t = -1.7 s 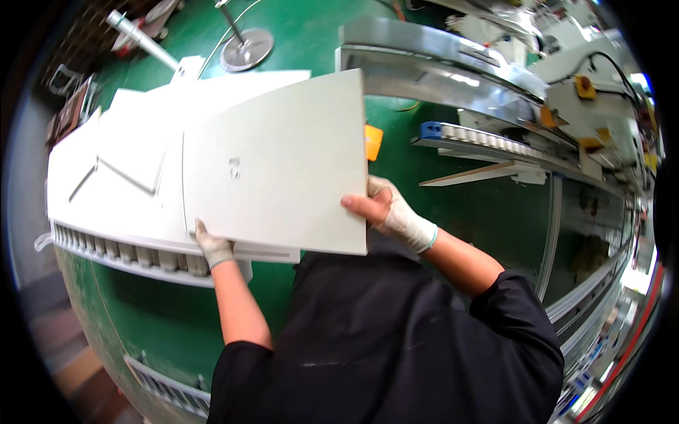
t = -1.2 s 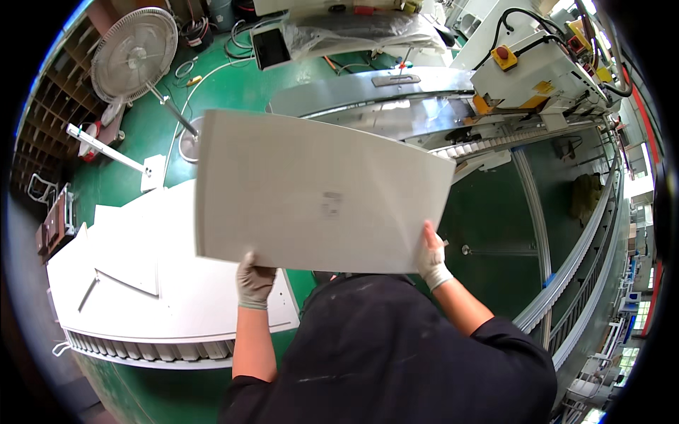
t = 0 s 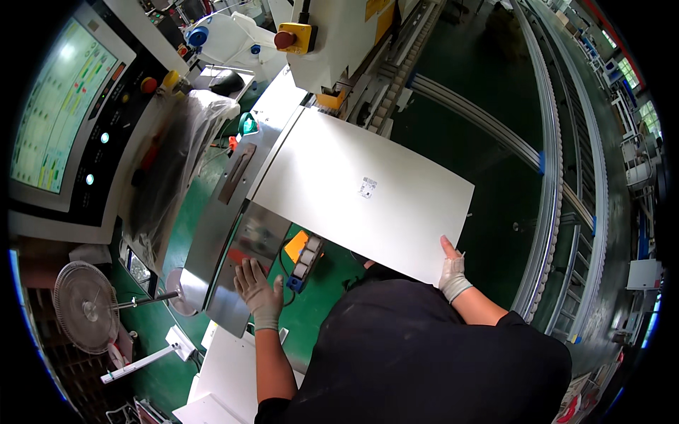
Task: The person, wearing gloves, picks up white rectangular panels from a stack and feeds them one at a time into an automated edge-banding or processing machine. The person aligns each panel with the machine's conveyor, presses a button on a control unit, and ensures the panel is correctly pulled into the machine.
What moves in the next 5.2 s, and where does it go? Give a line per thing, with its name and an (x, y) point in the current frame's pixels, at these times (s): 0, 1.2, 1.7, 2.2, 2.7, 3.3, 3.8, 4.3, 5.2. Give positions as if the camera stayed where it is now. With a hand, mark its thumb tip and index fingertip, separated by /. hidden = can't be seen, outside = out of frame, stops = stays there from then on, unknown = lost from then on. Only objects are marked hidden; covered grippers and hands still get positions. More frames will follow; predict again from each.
white rectangular panel: (363, 193) (462, 2) stops
left hand: (279, 278)/(251, 259) (286, 267)/(260, 258) (306, 386)/(289, 391) (278, 366)/(264, 373) (286, 371)/(271, 376) (243, 299)/(222, 295) (241, 287)/(221, 282) (249, 291)/(231, 280) (512, 303)/(520, 294)
right hand: (443, 236)/(437, 247) (311, 238)/(305, 231) (285, 286)/(300, 274) (282, 277)/(296, 268) (286, 279)/(300, 270) (297, 249)/(305, 246) (297, 241)/(302, 237) (390, 297)/(391, 283) (470, 400)/(468, 403)

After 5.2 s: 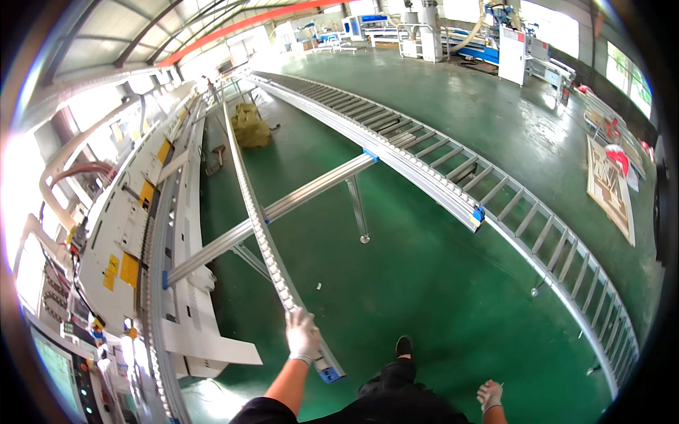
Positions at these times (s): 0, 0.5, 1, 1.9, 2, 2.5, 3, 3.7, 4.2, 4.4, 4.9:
left hand: (314, 329)/(312, 317) (366, 270)/(359, 265) (452, 205)/(433, 195) (437, 200)/(414, 194) (428, 194)/(406, 189) (406, 179)/(391, 178) (405, 171)/(394, 174) (521, 78)/(474, 85) unknown
right hand: (487, 380)/(488, 383) (487, 301)/(486, 303) (520, 295)/(520, 299) (509, 222)/(509, 224) (511, 221)/(514, 225) (467, 193)/(467, 196) (430, 169)/(430, 172) (442, 213)/(439, 213) (424, 233)/(417, 235) (432, 292)/(426, 298) (386, 368)/(379, 365)

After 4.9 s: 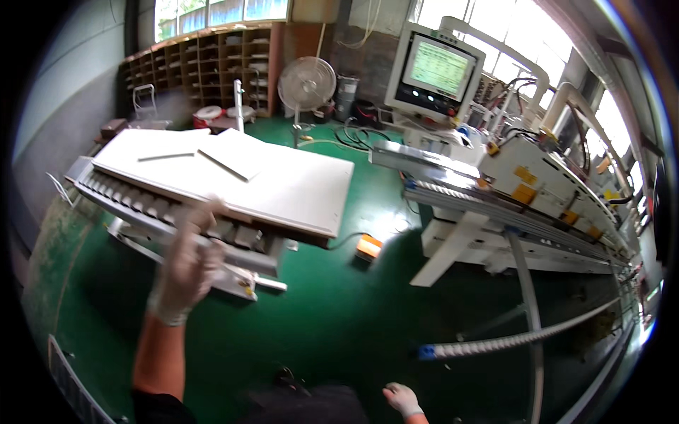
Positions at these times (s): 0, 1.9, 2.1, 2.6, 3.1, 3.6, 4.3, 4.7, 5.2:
white rectangular panel: (236, 153) (252, 148) (263, 154) (291, 200) (337, 191) (422, 179) (447, 192) (463, 205) (483, 205)
left hand: (210, 252)/(209, 223) (245, 195)/(245, 191) (270, 207)/(271, 203) (218, 250)/(207, 257) (261, 229)/(254, 234) (343, 199)/(338, 201) (392, 186)/(389, 174) (394, 187)/(392, 175) (387, 192)/(390, 176)
right hand: (382, 390)/(385, 386) (360, 233)/(362, 234) (344, 224)/(345, 227) (338, 240)/(338, 252) (369, 210)/(368, 224) (460, 217)/(455, 222) (457, 216)/(451, 217) (482, 220)/(476, 216) (481, 221)/(474, 217)

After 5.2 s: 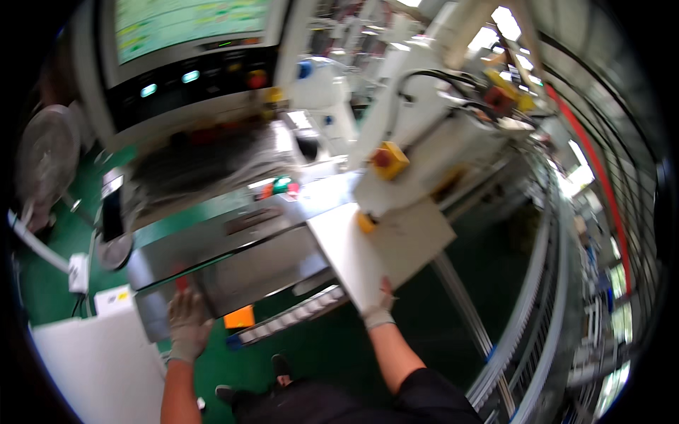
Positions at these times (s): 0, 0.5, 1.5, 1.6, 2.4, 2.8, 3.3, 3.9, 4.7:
white rectangular panel: (382, 244) (425, 232) hidden hidden hidden hidden hidden hidden hidden
left hand: (208, 325)/(194, 293) (210, 356)/(195, 331) outside outside unknown
right hand: (385, 276)/(369, 267) (265, 373)/(257, 379) outside outside unknown

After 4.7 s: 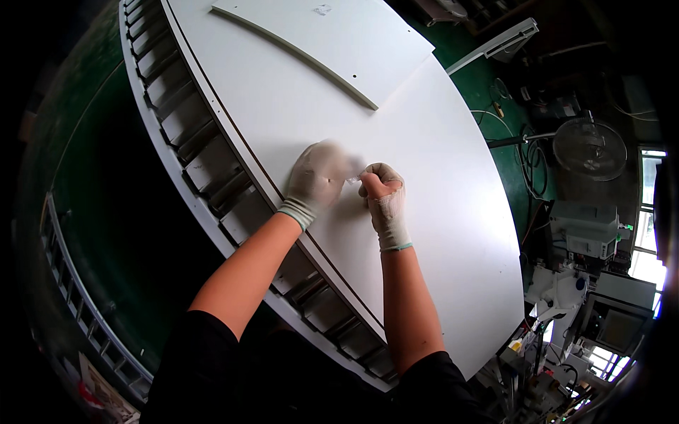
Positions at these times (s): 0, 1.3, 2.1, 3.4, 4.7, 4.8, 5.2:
white rectangular panel: (331, 32) (331, 32) (336, 25) (451, 212) (428, 354) (427, 357) (453, 373)
small pen-like tool: hidden (364, 231) (344, 111) hidden hidden hidden hidden
left hand: (344, 164)/(346, 161) (348, 196)/(356, 172) (334, 201)/(338, 185) (321, 168)/(332, 146) (396, 376)/(393, 369) (398, 380)/(395, 372) (433, 403)/(433, 391)
right hand: (365, 175)/(362, 180) (360, 210)/(358, 181) (351, 101)/(351, 81) (448, 292)/(456, 288) (442, 383)/(439, 380) (444, 382)/(439, 383) (466, 382)/(460, 378)

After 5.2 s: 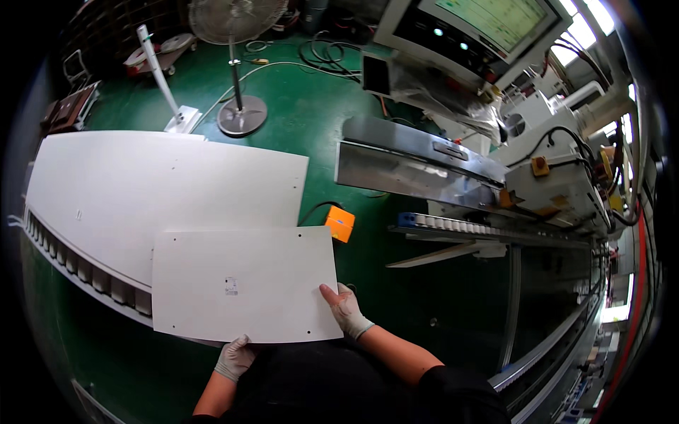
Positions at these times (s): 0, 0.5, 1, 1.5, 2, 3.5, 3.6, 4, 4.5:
white rectangular panel: (244, 286) (455, 234) (496, 225) (517, 220) (529, 220) hidden hidden (571, 205) (571, 205)
long white board: (133, 207) (133, 207) (133, 207) (133, 207) (133, 207) (133, 207) (133, 207) (149, 218) (146, 213)
left hand: (246, 336)/(257, 323) (397, 296)/(394, 299) (424, 238)/(416, 251) (456, 243)/(448, 259) (477, 250)/(479, 260) (301, 305)/(301, 302) (302, 297)/(303, 297) (293, 272)/(294, 272) (308, 263)/(304, 262)
right hand: (322, 288)/(323, 289) (453, 316)/(446, 313) (444, 321)/(432, 310) (477, 315)/(466, 305) (497, 298)/(492, 296) unknown

